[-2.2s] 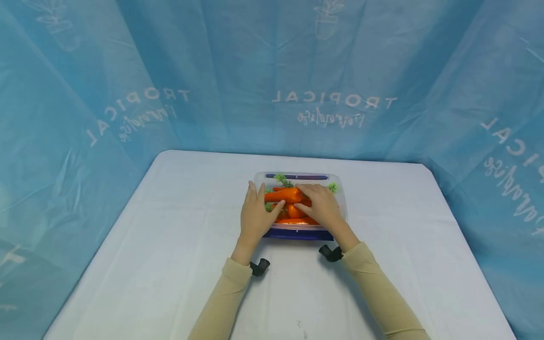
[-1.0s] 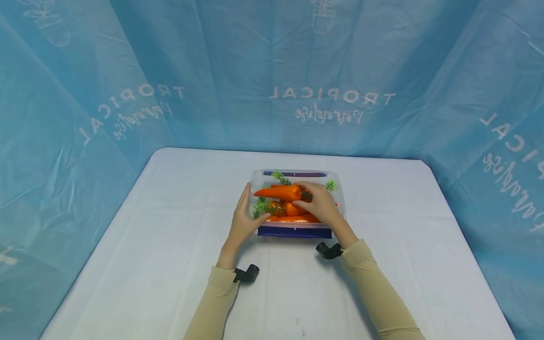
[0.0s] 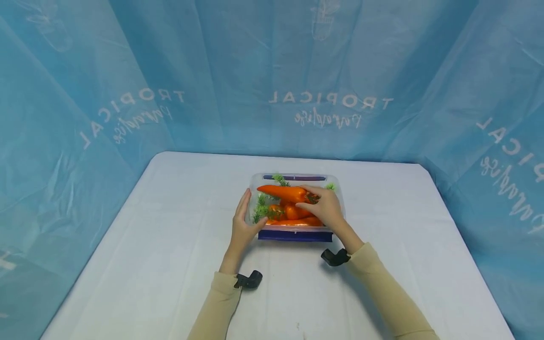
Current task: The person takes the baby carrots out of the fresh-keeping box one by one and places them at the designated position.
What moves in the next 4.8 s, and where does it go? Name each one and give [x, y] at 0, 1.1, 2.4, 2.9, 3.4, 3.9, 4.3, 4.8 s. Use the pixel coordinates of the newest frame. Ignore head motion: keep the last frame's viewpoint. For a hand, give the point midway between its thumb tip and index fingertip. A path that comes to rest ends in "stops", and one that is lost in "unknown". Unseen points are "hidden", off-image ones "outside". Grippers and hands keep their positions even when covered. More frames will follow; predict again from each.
orange toy carrot with green top: [286, 194] [315, 187] [360, 194] [366, 200] [363, 205] [359, 212] [356, 216] [352, 218]
right hand: [292, 194] [325, 196] [365, 203] [371, 211] [366, 215] [359, 219] [356, 221] [351, 227]

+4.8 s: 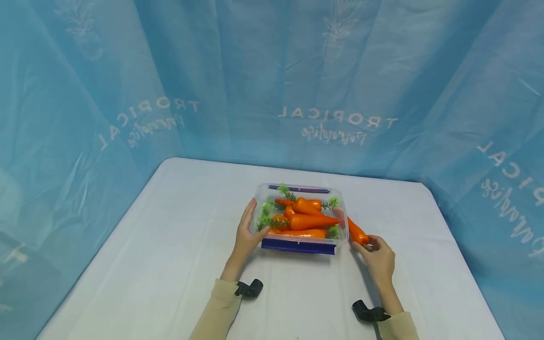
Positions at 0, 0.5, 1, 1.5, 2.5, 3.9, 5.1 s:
right hand: [353, 239] [351, 242] [352, 239] [357, 231] [327, 209] [307, 217] [305, 220]

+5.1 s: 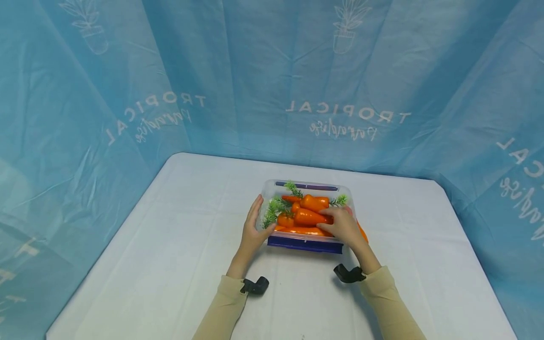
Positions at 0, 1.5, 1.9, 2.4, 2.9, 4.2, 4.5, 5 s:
orange toy carrot with green top: [313, 217] [338, 197] [349, 198] [364, 203] [367, 208] [364, 216] stops
right hand: [312, 218] [336, 202] [347, 203] [362, 208] [364, 213] [359, 219] stops

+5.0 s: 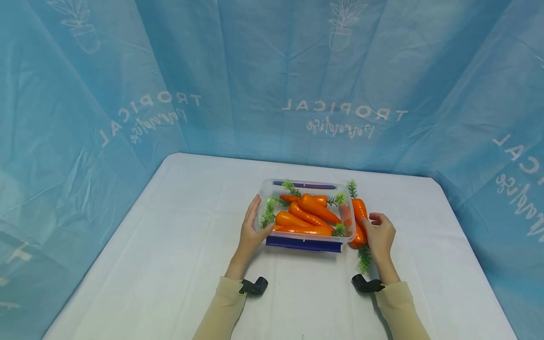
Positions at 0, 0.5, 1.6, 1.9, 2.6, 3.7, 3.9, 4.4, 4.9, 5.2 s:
orange toy carrot with green top: [317, 209] [317, 209] [317, 209] [317, 209] [314, 206] [314, 209] [311, 211] [309, 209] [315, 197] [319, 193]
right hand: [359, 215] [356, 206] [317, 198] [314, 201] [313, 206] [312, 210] [310, 211] [309, 209] [312, 199] [315, 195]

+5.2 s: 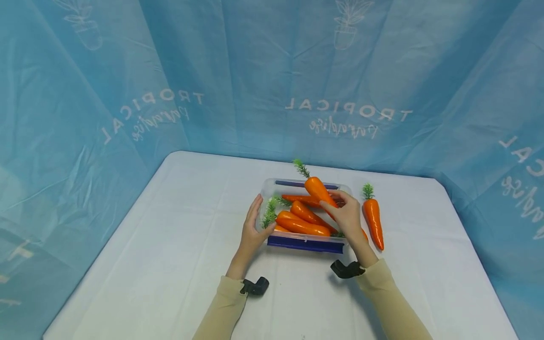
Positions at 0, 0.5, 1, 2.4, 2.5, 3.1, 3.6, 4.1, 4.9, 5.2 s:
orange toy carrot with green top: [321, 194] [341, 190] [375, 197] [365, 217] [365, 217] [364, 218] [365, 223] stops
right hand: [317, 196] [337, 192] [370, 199] [361, 217] [360, 218] [359, 219] [361, 217] [360, 205] [323, 206] [319, 210]

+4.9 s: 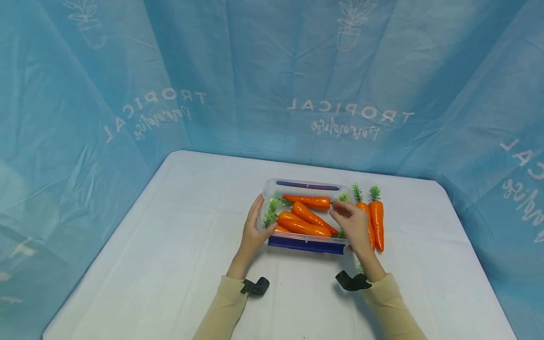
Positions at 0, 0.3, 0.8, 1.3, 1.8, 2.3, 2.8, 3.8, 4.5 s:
orange toy carrot with green top: [314, 231] [314, 231] [314, 231] [313, 231] [313, 231] [310, 220] [316, 207] [365, 191] [389, 208]
right hand: [325, 206] [320, 211] [312, 221] [307, 228] [310, 228] [311, 221] [317, 211] [363, 199] [386, 214]

